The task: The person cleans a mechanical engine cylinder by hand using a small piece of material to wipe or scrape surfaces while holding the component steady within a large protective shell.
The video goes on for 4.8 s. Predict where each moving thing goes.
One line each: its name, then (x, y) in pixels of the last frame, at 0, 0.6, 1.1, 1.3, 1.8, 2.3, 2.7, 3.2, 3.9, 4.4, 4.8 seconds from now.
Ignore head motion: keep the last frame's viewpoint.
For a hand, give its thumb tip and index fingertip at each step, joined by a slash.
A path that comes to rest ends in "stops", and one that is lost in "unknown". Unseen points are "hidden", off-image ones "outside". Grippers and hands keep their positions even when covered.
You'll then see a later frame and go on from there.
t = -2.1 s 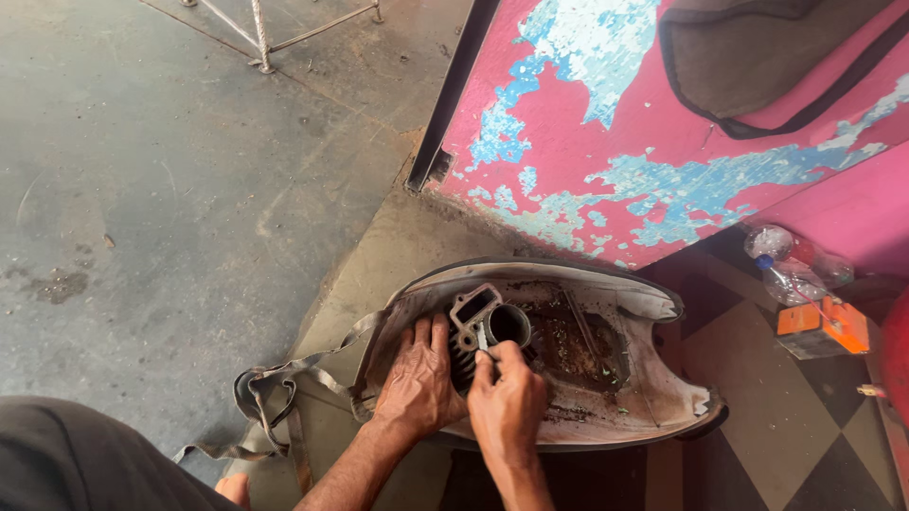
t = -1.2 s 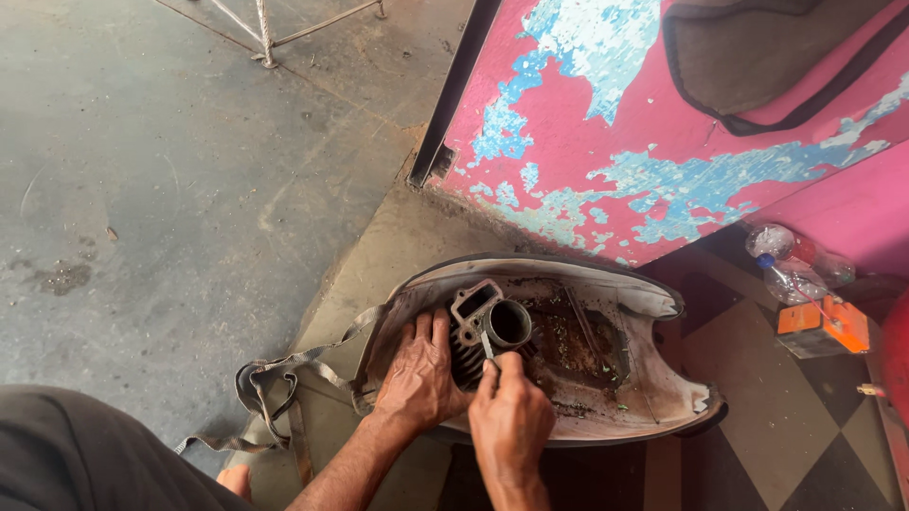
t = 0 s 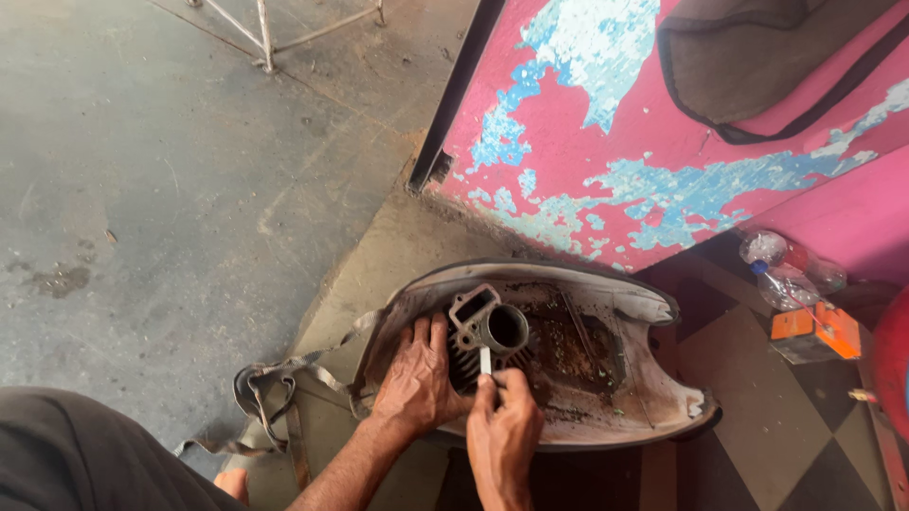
small flat scraper blade: (486, 362) (480, 339) (477, 341) (477, 339) (478, 350) (477, 338) (476, 340) (476, 344) (469, 341) stops
left hand: (481, 387)/(434, 308) (464, 371)/(438, 312) (471, 365)/(436, 307) (467, 366)/(436, 311) (474, 383)/(435, 309) (468, 369)/(437, 311) (461, 377)/(437, 314) (467, 366)/(433, 308) (457, 368)/(433, 311) (463, 390)/(432, 309) (460, 387)/(433, 311)
right hand: (485, 375)/(483, 383) (478, 354)/(484, 360) (473, 355)/(480, 363) (473, 349)/(482, 358) (485, 364)/(483, 371) (474, 351)/(480, 359) (472, 348)/(479, 358) (473, 357)/(479, 366) (470, 358)/(469, 368) stops

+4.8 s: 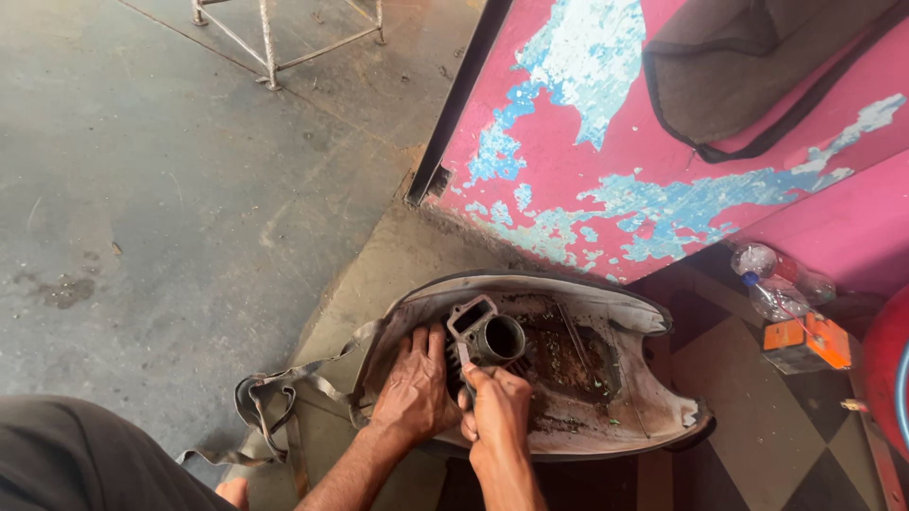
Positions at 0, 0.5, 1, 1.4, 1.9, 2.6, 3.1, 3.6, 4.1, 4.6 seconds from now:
finned metal engine cylinder: (483, 343) (485, 350) (479, 349) (490, 374) (496, 376) (502, 381) (503, 374) (496, 373) (504, 374) (505, 380)
small flat scraper blade: (464, 355) (536, 339) (500, 313) (521, 359) (564, 366) (512, 360) (507, 354) (493, 352) (518, 340) (529, 406)
large dirty shell tray: (530, 366) (530, 366) (526, 368) (524, 408) (534, 405) stops
left hand: (460, 399)/(434, 324) (478, 412)/(434, 323) (481, 416)/(432, 325) (442, 423)/(460, 323) (494, 432)/(462, 321) (516, 417)/(458, 326) (515, 415)/(460, 316) (511, 412)/(470, 320) (521, 413)/(464, 322) (506, 446)/(470, 319)
right hand: (470, 368)/(464, 375) (535, 359)/(529, 366) (511, 325)/(516, 330) (528, 375)/(523, 390) (580, 379)/(569, 374) (539, 358)/(533, 357) (520, 344)/(516, 339) (511, 343)/(506, 337) (537, 343)/(531, 340) (545, 414)/(537, 402)

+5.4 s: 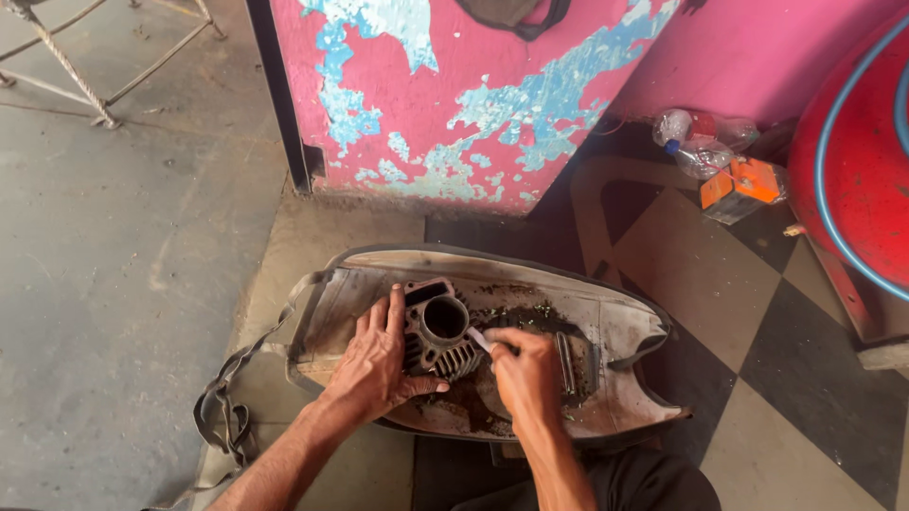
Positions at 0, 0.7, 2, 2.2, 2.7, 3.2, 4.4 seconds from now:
small flat scraper blade: (480, 339) (479, 339) (482, 348) (495, 342) (481, 343) (468, 340) (461, 337)
right hand: (496, 350)/(490, 336) (498, 352)/(490, 338) (506, 364)/(490, 343) (516, 360)/(505, 342) (491, 357)/(484, 332) (481, 355)/(471, 338) (473, 349)/(468, 336)

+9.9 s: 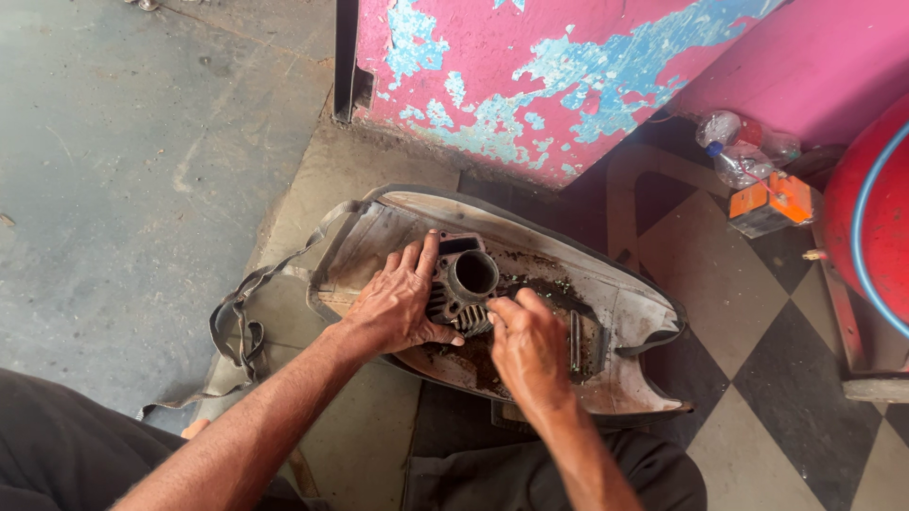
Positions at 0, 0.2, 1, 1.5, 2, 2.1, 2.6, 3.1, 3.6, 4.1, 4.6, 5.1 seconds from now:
small flat scraper blade: (484, 305) (487, 309) (467, 313) (463, 312) (462, 307) (468, 315) (462, 322) (453, 305) (443, 296) (439, 290) (438, 273) (463, 301)
left hand: (457, 351)/(426, 229) (457, 350)/(424, 230) (456, 351)/(426, 230) (454, 349)/(425, 231) (455, 349)/(425, 228) (453, 350)/(424, 228) (454, 350)/(426, 228) (455, 350)/(426, 230) (447, 336)/(423, 229) (441, 318)/(421, 234) (437, 318)/(412, 234) (449, 347)/(415, 239)
right hand: (500, 316)/(491, 306) (498, 320)/(494, 308) (473, 325)/(476, 310) (473, 321)/(472, 308) (473, 320)/(472, 306) (476, 320)/(475, 308) (470, 333)/(473, 317) (460, 319)/(462, 306) (450, 314)/(452, 300) (441, 305)/(444, 290) (442, 297)/(441, 288) (470, 316)/(473, 300)

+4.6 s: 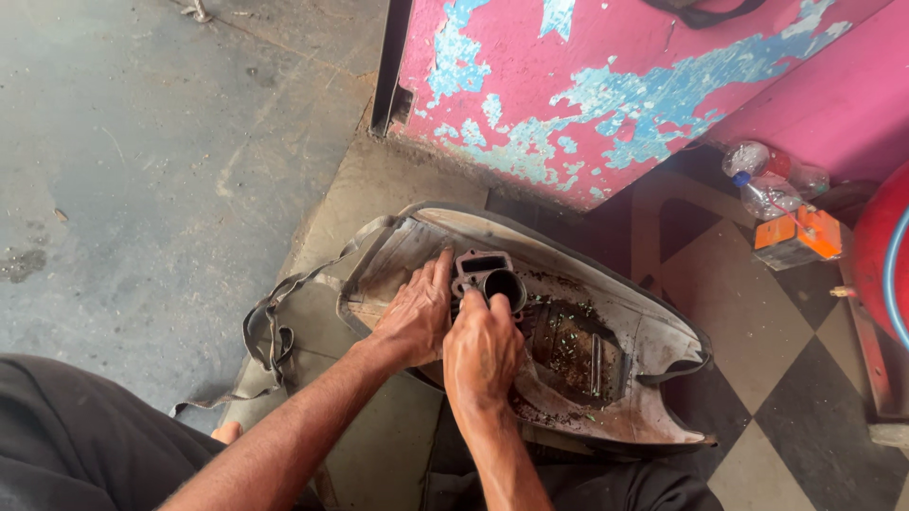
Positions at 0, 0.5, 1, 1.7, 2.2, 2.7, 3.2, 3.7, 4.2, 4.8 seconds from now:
small flat scraper blade: (467, 287) (492, 316) (511, 336) (491, 327) (486, 324) (487, 319) (481, 316) (509, 328) (520, 324) (516, 322)
left hand: (463, 330)/(443, 247) (473, 360)/(445, 252) (478, 363)/(446, 251) (478, 363)/(445, 249) (476, 361)/(446, 253) (478, 359)/(447, 247) (480, 360)/(447, 246) (475, 362)/(446, 249) stops
right hand: (470, 310)/(469, 302) (498, 331)/(501, 315) (518, 349)/(518, 335) (497, 340)/(500, 329) (495, 338)/(496, 324) (499, 332)/(496, 320) (489, 331)/(488, 319) (515, 343)/(515, 332) (529, 338)/(531, 326) (525, 330)/(524, 321)

